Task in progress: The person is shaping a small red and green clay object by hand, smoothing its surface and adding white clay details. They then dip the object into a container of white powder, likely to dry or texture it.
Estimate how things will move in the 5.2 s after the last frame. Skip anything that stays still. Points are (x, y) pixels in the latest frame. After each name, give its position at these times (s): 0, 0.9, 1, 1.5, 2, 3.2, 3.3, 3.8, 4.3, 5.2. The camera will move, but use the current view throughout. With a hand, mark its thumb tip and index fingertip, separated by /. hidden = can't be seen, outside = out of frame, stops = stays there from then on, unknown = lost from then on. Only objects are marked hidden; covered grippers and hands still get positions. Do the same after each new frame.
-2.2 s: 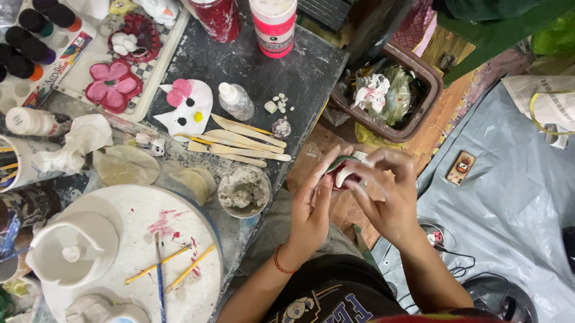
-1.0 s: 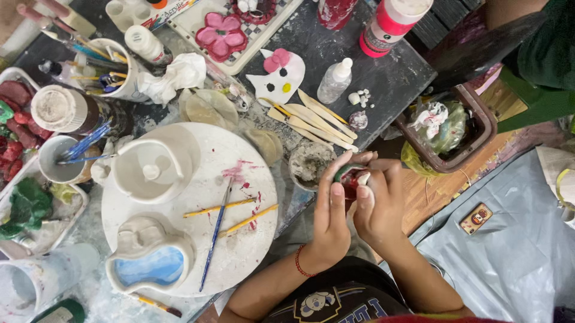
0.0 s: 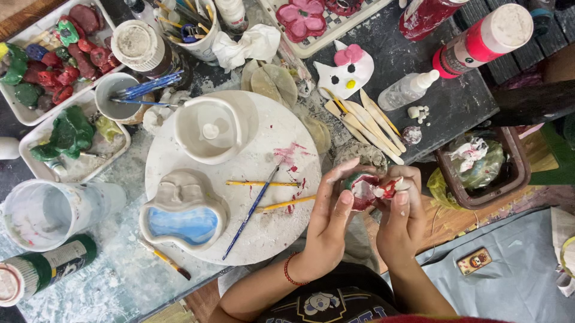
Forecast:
red and green clay mold: (362, 190) (355, 186) (353, 186) (349, 187) (348, 189) (301, 145) (299, 143) (291, 131) stops
small white and red clay figure: (388, 188) (391, 173) (391, 172) (392, 170) (407, 167) (363, 182) (363, 184) (357, 196) (369, 200) (367, 192)
left hand: (348, 193)/(355, 163) (340, 189)/(345, 164) (341, 188)/(343, 164) (344, 193)/(338, 166) (347, 194)/(342, 169) (289, 154)/(292, 117) (319, 162)/(319, 130) (370, 209)/(374, 170) (368, 214)/(375, 170) (365, 206)/(374, 174)
right hand: (405, 192)/(384, 184) (401, 174)/(384, 157) (402, 171)/(381, 157) (410, 167)/(384, 165) (429, 166)/(402, 168) (377, 187)/(374, 180) (380, 188)/(374, 184) (384, 209)/(403, 198) (374, 205)/(393, 199) (381, 204)/(394, 203)

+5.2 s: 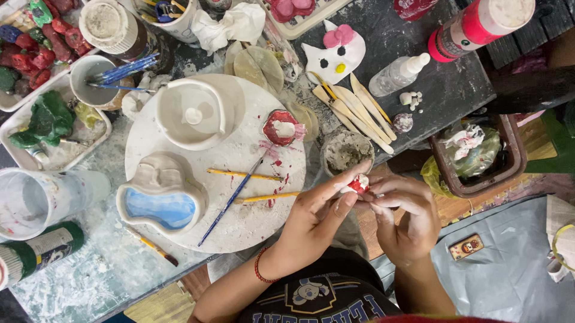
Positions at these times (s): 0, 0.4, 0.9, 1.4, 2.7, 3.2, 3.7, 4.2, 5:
small white and red clay figure: (357, 185) (412, 176) (435, 185) (442, 184) (432, 181) (432, 183) (425, 190) stops
left hand: (354, 199)/(364, 166) (402, 180)/(415, 171) (426, 181)/(436, 178) (434, 186)/(444, 176) (423, 184)/(430, 173) (423, 186)/(434, 177) (418, 187)/(429, 184) stops
right hand: (371, 197)/(384, 196) (441, 188)/(451, 193) (457, 191)/(467, 184) (444, 198)/(453, 191) (440, 193)/(447, 187) (434, 198)/(449, 178) (433, 202)/(439, 193) (431, 200)/(433, 193) (428, 201)/(437, 191)

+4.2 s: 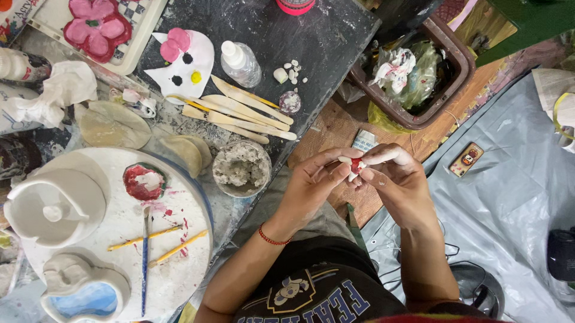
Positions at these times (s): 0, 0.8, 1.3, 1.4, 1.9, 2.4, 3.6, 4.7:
small white and red clay figure: (354, 166) (352, 167) (347, 176) (342, 174) (337, 177) (340, 175) (361, 135) (365, 152)
left hand: (347, 169)/(358, 155) (347, 171)/(356, 156) (345, 191)/(352, 159) (340, 189)/(341, 158) (337, 176)/(352, 171) (339, 175)/(354, 163) (363, 143)/(362, 120) (359, 161)/(364, 144)
right hand: (366, 171)/(365, 163) (359, 176)/(365, 163) (355, 178)/(368, 171) (353, 178)/(365, 170) (351, 179)/(360, 172) (348, 179)/(359, 175) (421, 104)/(439, 88) (369, 159)/(373, 141)

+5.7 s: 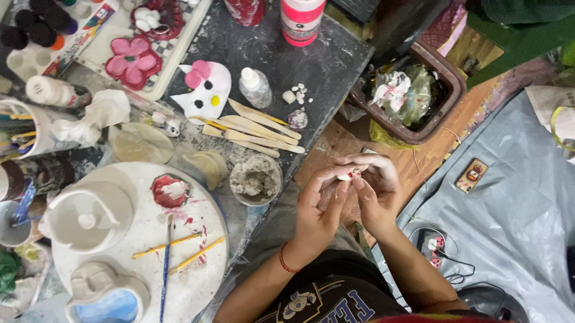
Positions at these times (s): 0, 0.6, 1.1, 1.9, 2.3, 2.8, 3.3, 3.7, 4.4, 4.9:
small white and red clay figure: (350, 174) (335, 182) (351, 170) (282, 202) (187, 279) outside outside outside (161, 229) (179, 213)
small cup of grey-white powdery clay: (255, 179) (255, 179) (255, 179) (255, 179) (255, 179) (255, 179) (255, 179) (255, 179) (219, 183) (247, 170)
left hand: (346, 184)/(347, 169) (330, 189)/(328, 168) (346, 175)/(351, 158) (276, 215)/(277, 197) (189, 288)/(174, 271) outside outside outside (169, 239)/(158, 224) (185, 226)/(178, 205)
right hand: (357, 179)/(360, 160) (344, 185)/(348, 177) (393, 136)/(398, 131) (295, 204)/(298, 194) (206, 271)/(193, 271) (124, 307)/(108, 307) (106, 271)/(83, 252) outside (206, 220)/(173, 193) (249, 206)/(216, 161)

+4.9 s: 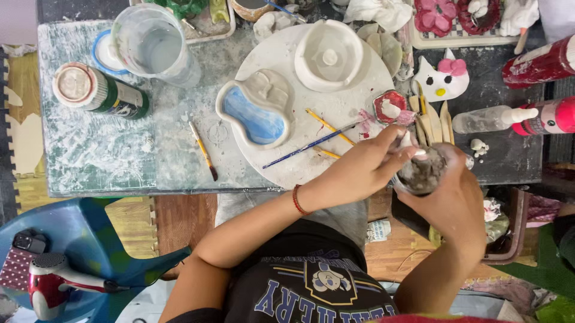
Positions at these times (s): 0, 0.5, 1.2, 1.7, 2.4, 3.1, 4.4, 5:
small white and red clay figure: (409, 144) (239, 162) (143, 188) (170, 172) (172, 168) (165, 175) (193, 173) (184, 175)
small cup of grey-white powdery clay: (420, 170) (315, 190) (162, 184) (153, 179) stops
left hand: (412, 156)/(404, 138) (232, 165)/(262, 167) (147, 182)/(154, 177) (179, 172)/(165, 149) (168, 169)/(179, 164) (161, 173)/(172, 168) (193, 170)/(198, 166) (184, 174)/(189, 167)
right hand: (397, 188)/(441, 146) (308, 218)/(313, 157) (191, 201)/(157, 157) (184, 173)/(184, 166) (194, 162)/(193, 156) (193, 164)/(208, 166) (202, 156)/(219, 157) (218, 158)/(220, 159)

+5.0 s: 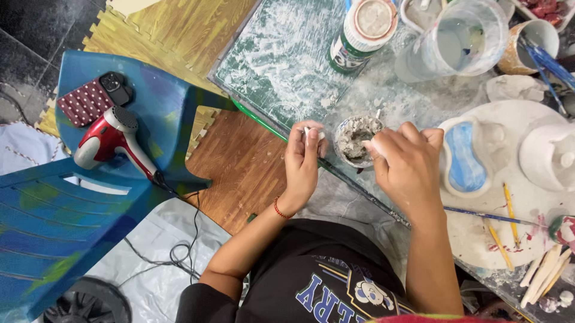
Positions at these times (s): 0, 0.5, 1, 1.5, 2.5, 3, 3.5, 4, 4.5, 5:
small white and red clay figure: (312, 133) (309, 130) (302, 122) (298, 96) (286, 101) (280, 104) (294, 96) (295, 93) (309, 102) (309, 103)
left hand: (314, 132)/(321, 129) (309, 128)/(317, 126) (301, 119)/(314, 117) (308, 93)/(299, 91) (360, 158)/(370, 135) (300, 85)/(298, 66) (312, 80)/(311, 61) (314, 77)/(312, 60) (323, 101)/(330, 81) (323, 98)/(328, 78)
right hand: (370, 148)/(373, 151) (365, 140)/(376, 144) (359, 140)/(375, 150) (378, 149)/(368, 131) (368, 154)/(366, 146) (363, 141)/(369, 147) (367, 140)/(376, 145) (361, 139)/(373, 150) (361, 139)/(377, 150) (366, 138)/(372, 141)

